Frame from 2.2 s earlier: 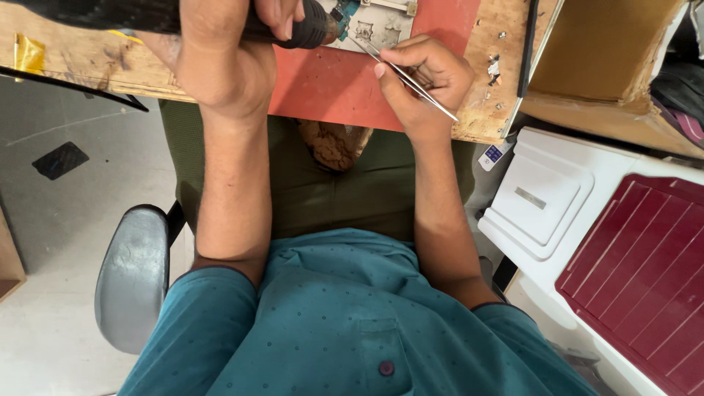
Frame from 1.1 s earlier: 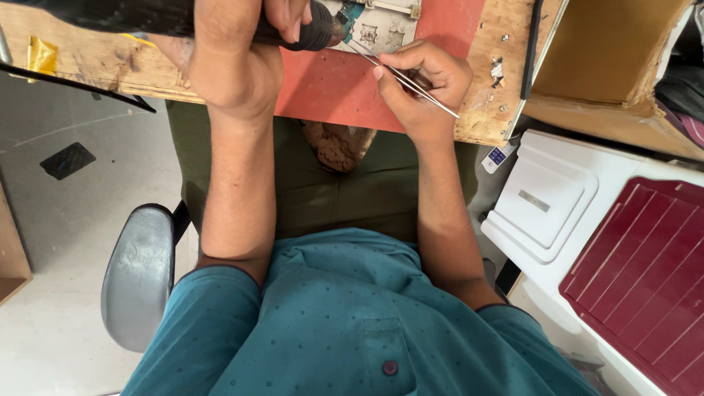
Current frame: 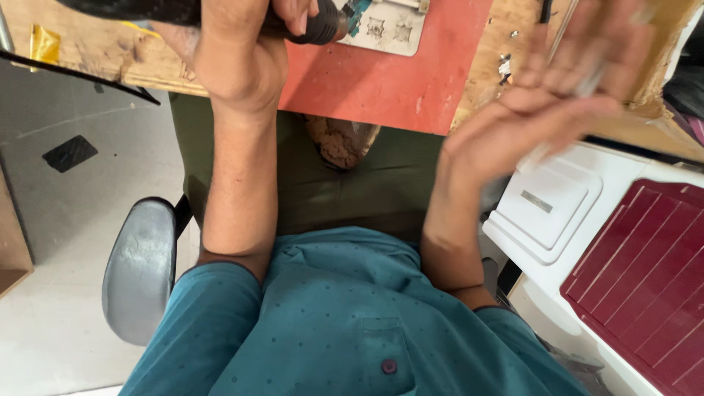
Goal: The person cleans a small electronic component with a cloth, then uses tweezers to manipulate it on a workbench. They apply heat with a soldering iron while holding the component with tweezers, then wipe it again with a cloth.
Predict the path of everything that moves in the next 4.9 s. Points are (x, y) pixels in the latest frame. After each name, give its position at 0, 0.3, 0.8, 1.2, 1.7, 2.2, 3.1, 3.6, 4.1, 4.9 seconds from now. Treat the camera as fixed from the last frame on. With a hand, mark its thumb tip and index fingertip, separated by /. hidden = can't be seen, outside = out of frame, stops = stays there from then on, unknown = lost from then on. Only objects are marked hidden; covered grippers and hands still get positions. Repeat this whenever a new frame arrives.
black hot air gun: (192, 10) (185, 16) (185, 15) (176, 12) (186, 13) (189, 16) (193, 17) (193, 17) (198, 20) (203, 26)
metal tweezers: (572, 105) (356, 342) (526, 100) (505, 74) (460, 77) (399, 82) (395, 88) (359, 107) (357, 106) (349, 105)
left hand: outside/(269, 7) outside/(275, 17) outside/(262, 5) outside/(257, 0) outside outside/(266, 11) outside/(264, 10) outside/(275, 11) (261, 1)/(283, 23) (274, 6)/(281, 23)
right hand: (612, 108)/(638, 44) (413, 373)/(316, 330) (522, 184)/(506, 124) (491, 76)/(480, 65) (438, 58)/(442, 52) (373, 67)/(384, 57) (371, 71)/(384, 66) (345, 75)/(363, 78) (346, 68)/(360, 79) (343, 64)/(355, 78)

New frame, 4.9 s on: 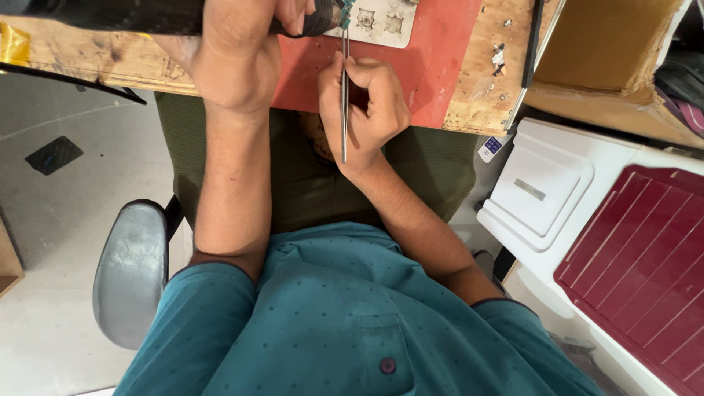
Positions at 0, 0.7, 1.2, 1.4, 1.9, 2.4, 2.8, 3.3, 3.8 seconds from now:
left hand: outside/(270, 9) outside/(272, 11) outside/(271, 12) outside/(266, 8) outside/(260, 5) outside/(260, 6) outside/(265, 6) outside/(268, 9) outside/(256, 5)

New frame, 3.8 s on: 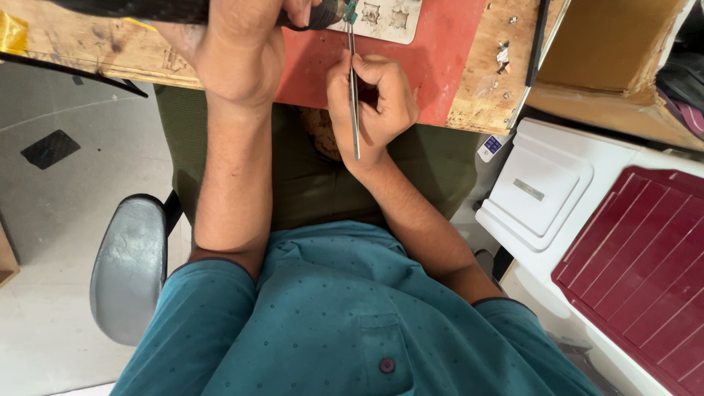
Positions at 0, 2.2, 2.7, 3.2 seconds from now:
left hand: outside outside/(275, 8) unknown

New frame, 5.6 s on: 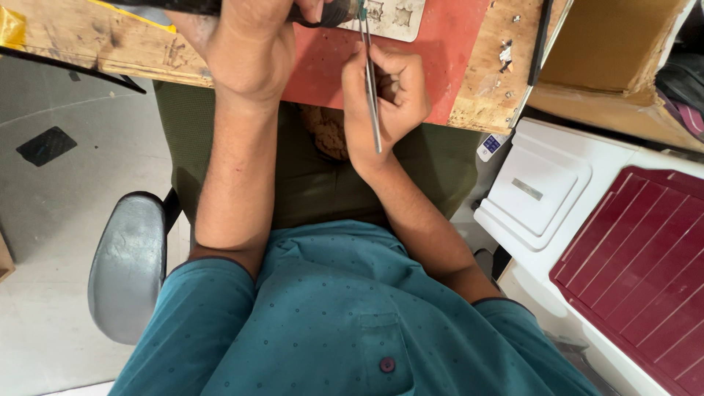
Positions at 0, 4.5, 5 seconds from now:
metal tweezers: (371, 85) (385, 86) (385, 85)

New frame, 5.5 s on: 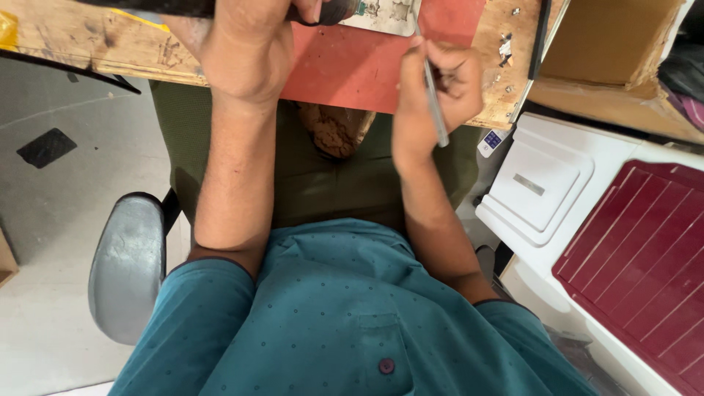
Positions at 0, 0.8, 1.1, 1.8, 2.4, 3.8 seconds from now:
black hot air gun: (204, 7) (231, 7) (251, 11) (220, 26) (197, 25) outside
metal tweezers: (431, 86) (495, 79) (524, 48) (511, 84) (472, 80) outside
left hand: outside (296, 0)/(325, 6) (161, 40)/outside (85, 93)/(228, 24) (102, 86)/(235, 34) outside
right hand: (416, 42)/(427, 58) (474, 47)/(483, 60) (538, 57)/(525, 71) (491, 58)/(498, 73) (456, 46)/(467, 61) outside

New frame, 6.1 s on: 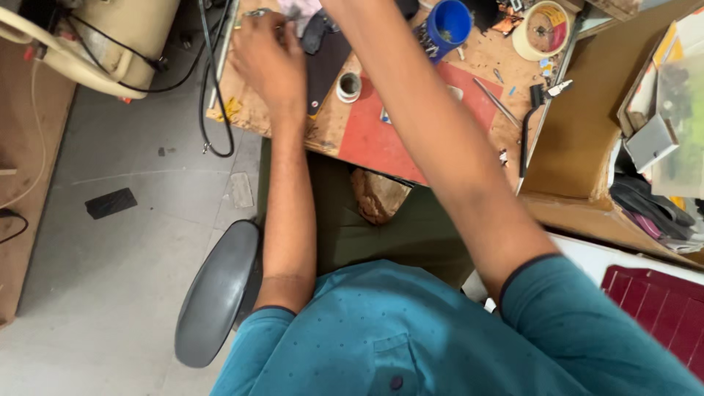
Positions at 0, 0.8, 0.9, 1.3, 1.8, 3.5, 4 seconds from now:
pale pink cloth: (299, 10) (444, 175) (416, 173) (408, 152) (406, 159) (411, 154) (417, 153)
left hand: (288, 25)/(279, 19) (405, 119)/(410, 105) (405, 120)/(412, 100) (406, 129)/(398, 119) (409, 123)/(413, 112) (391, 125)/(385, 124) (394, 117)/(385, 121)
right hand: outside (450, 163)/(465, 153) (427, 159)/(438, 149) (409, 154)/(424, 133) (412, 158)/(414, 141) (413, 164)/(409, 144) (416, 154)/(418, 135)

